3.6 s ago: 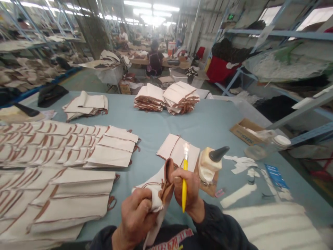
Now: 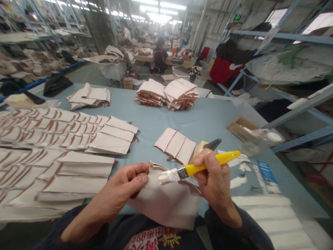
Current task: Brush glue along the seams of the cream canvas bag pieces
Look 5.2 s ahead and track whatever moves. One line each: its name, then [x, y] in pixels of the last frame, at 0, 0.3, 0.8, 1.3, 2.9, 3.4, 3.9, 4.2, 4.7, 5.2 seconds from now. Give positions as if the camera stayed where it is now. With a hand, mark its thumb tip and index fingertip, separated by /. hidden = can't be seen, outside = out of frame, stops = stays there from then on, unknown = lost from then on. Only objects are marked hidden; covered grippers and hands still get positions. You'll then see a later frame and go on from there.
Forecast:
yellow-handled glue brush: [200, 166] [190, 155] [186, 161] [190, 166] [190, 235] [186, 229] [190, 197] [188, 158] [178, 163] [188, 175]
cream canvas bag piece with brown trim: [166, 198] [170, 201] [167, 205] [166, 207] [145, 183] [151, 186] [155, 180] [160, 186] stops
left hand: [155, 175]/[161, 176] [156, 179]/[161, 181] [154, 182]/[157, 187] [153, 185]/[159, 182] [141, 204]/[148, 214] [144, 203]/[150, 211] [143, 193]/[151, 201] [148, 198]/[150, 212] [155, 187]/[160, 188] [155, 180]/[156, 190]
right hand: [207, 151]/[194, 166] [183, 151]/[177, 161] [177, 159]/[172, 165] [182, 163]/[174, 166] [167, 239]/[166, 236] [171, 233]/[163, 235] [191, 197]/[176, 202] [184, 158]/[176, 155] [174, 164]/[167, 158] [178, 171]/[170, 175]

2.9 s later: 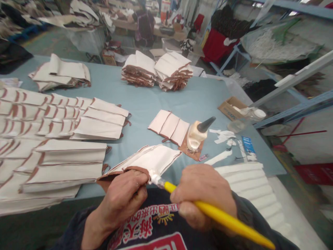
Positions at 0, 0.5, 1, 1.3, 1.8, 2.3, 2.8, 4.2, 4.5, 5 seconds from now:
yellow-handled glue brush: [200, 205] [195, 199] [193, 170] [186, 136] [177, 141] [191, 149] [190, 141] [209, 166] [182, 131] [178, 141]
cream canvas bag piece with brown trim: [143, 164] [149, 166] [153, 159] [160, 164] [161, 164] [159, 165] [163, 167] [152, 152] [160, 156] [165, 160]
left hand: [141, 183]/[150, 191] [144, 182]/[151, 188] [142, 173]/[151, 179] [148, 177]/[151, 189] [155, 166]/[159, 166] [154, 159]/[156, 169] [150, 161]/[158, 170] [147, 169]/[151, 180] [152, 172]/[160, 183] [158, 162]/[159, 166]
right hand: [179, 213]/[174, 209] [181, 207]/[171, 208] [195, 170]/[179, 176] [183, 135]/[174, 133] [172, 142]/[165, 137] [182, 146]/[172, 152] [178, 139]/[169, 144] [206, 162]/[190, 169] [176, 134]/[171, 130] [172, 140]/[165, 137]

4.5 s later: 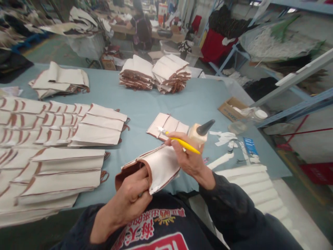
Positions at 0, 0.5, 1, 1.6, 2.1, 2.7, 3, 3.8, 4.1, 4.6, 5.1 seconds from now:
yellow-handled glue brush: [178, 140] [175, 151] [186, 149] [178, 144] [199, 153] [184, 184] [195, 164] [170, 137] [176, 139] [187, 141] [180, 140]
cream canvas bag piece with brown trim: [156, 167] [161, 172] [156, 171] [156, 169] [156, 166] [147, 148] [152, 150] [163, 163] [166, 160] [162, 161] [162, 165]
left hand: [148, 185]/[155, 196] [153, 174]/[155, 177] [156, 170]/[156, 171] [153, 172]/[159, 169] [152, 167]/[154, 166] [149, 165]/[152, 176] [148, 165]/[154, 173] [158, 177]/[162, 183] [162, 164]/[156, 169] [158, 158]/[156, 167] [155, 159]/[154, 168]
right hand: [172, 143]/[167, 139] [168, 150]/[161, 146] [176, 153]/[171, 157] [167, 146]/[165, 153] [182, 150]/[177, 158] [170, 179]/[166, 182] [180, 167]/[171, 172] [167, 135]/[162, 135] [170, 137]/[164, 135] [175, 142]/[170, 148] [166, 142]/[162, 148]

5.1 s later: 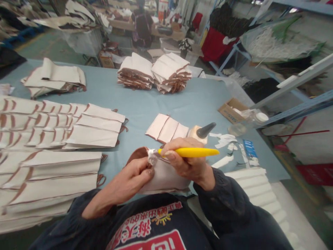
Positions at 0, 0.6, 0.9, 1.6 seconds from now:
yellow-handled glue brush: [182, 152] [181, 192] [201, 187] [187, 144]
cream canvas bag piece with brown trim: [161, 175] [147, 151] [152, 152] [154, 159]
left hand: [154, 169]/[153, 178] [146, 170]/[149, 180] [145, 171]/[150, 180] [147, 176]/[151, 185]
right hand: [167, 155]/[163, 160] [166, 188]/[162, 187] [176, 187]/[169, 188] [179, 139]/[177, 151]

